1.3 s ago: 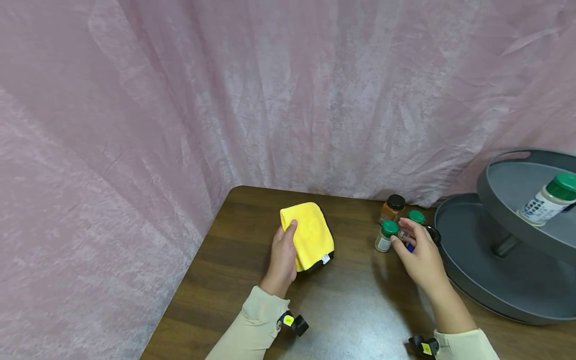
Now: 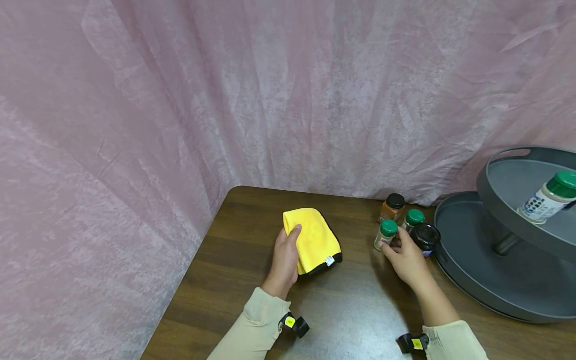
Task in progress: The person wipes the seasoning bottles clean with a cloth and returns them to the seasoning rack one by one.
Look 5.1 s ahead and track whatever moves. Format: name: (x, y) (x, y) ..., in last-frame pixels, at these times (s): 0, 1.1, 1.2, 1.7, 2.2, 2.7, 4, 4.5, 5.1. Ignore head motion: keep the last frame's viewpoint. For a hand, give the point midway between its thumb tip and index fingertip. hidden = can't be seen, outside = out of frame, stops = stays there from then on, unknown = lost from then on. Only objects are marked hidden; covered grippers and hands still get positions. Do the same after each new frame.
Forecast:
yellow cleaning cloth: (313, 240) (320, 237) (320, 238) (326, 239) (328, 241) (331, 243) stops
green-capped seasoning bottle with white label: (386, 235) (370, 242) (366, 244) (358, 249) (356, 254) (358, 251) (355, 254) (361, 248) (355, 253)
left hand: (299, 221) (311, 227) (314, 228) (319, 229) (325, 233) (329, 237) stops
right hand: (381, 233) (363, 239) (359, 242) (350, 248) (346, 253) (347, 250) (345, 253) (350, 248) (345, 252)

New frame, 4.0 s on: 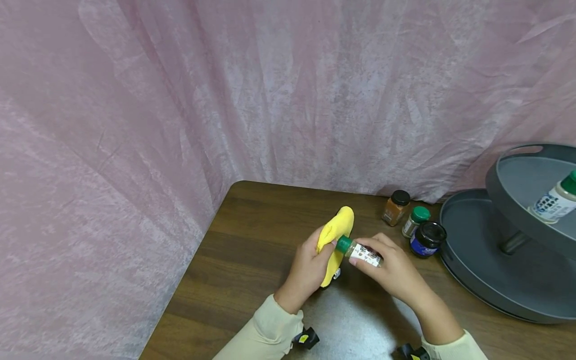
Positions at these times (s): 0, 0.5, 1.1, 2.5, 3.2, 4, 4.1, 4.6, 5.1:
left hand: (333, 233) (335, 233) (333, 233) (336, 234) (333, 232) (327, 230) (330, 233) (333, 231) (343, 245)
right hand: (348, 251) (353, 245) (349, 249) (355, 245) (350, 249) (353, 241) (353, 241) (351, 243) (356, 239)

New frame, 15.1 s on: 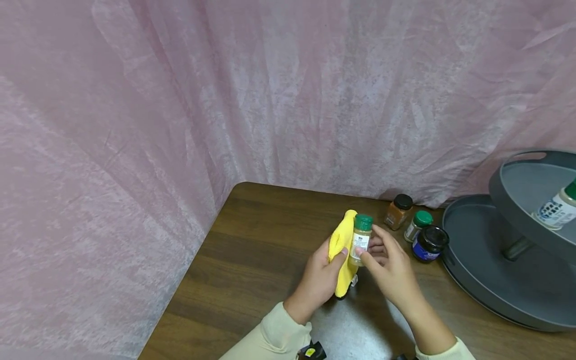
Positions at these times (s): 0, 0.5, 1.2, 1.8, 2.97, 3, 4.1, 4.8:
green-capped seasoning bottle with white label: (361, 239) (358, 238) (356, 245) (354, 241) (365, 238) (366, 237) (371, 238) (378, 235)
left hand: (344, 240) (342, 239) (342, 239) (341, 240) (347, 243) (346, 242) (333, 236) (338, 239)
right hand: (360, 236) (361, 234) (354, 240) (352, 239) (360, 238) (360, 238) (366, 239) (372, 234)

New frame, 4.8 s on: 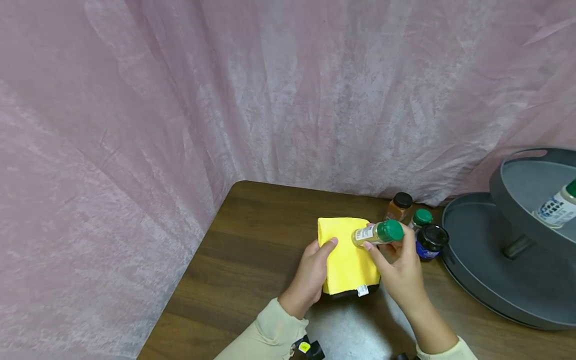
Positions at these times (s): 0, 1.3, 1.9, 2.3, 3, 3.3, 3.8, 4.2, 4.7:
yellow cleaning cloth: (348, 256) (343, 252) (350, 259) (343, 253) (346, 256) (346, 254) (343, 251) (338, 246) (335, 244)
green-capped seasoning bottle with white label: (377, 234) (375, 235) (371, 237) (368, 240) (373, 235) (375, 235) (380, 230) (397, 227) (442, 220)
left hand: (337, 238) (331, 234) (338, 239) (331, 232) (331, 234) (332, 233) (332, 234) (327, 228) (324, 225)
right hand: (372, 233) (370, 234) (367, 237) (363, 239) (369, 236) (370, 235) (374, 232) (392, 226) (437, 221)

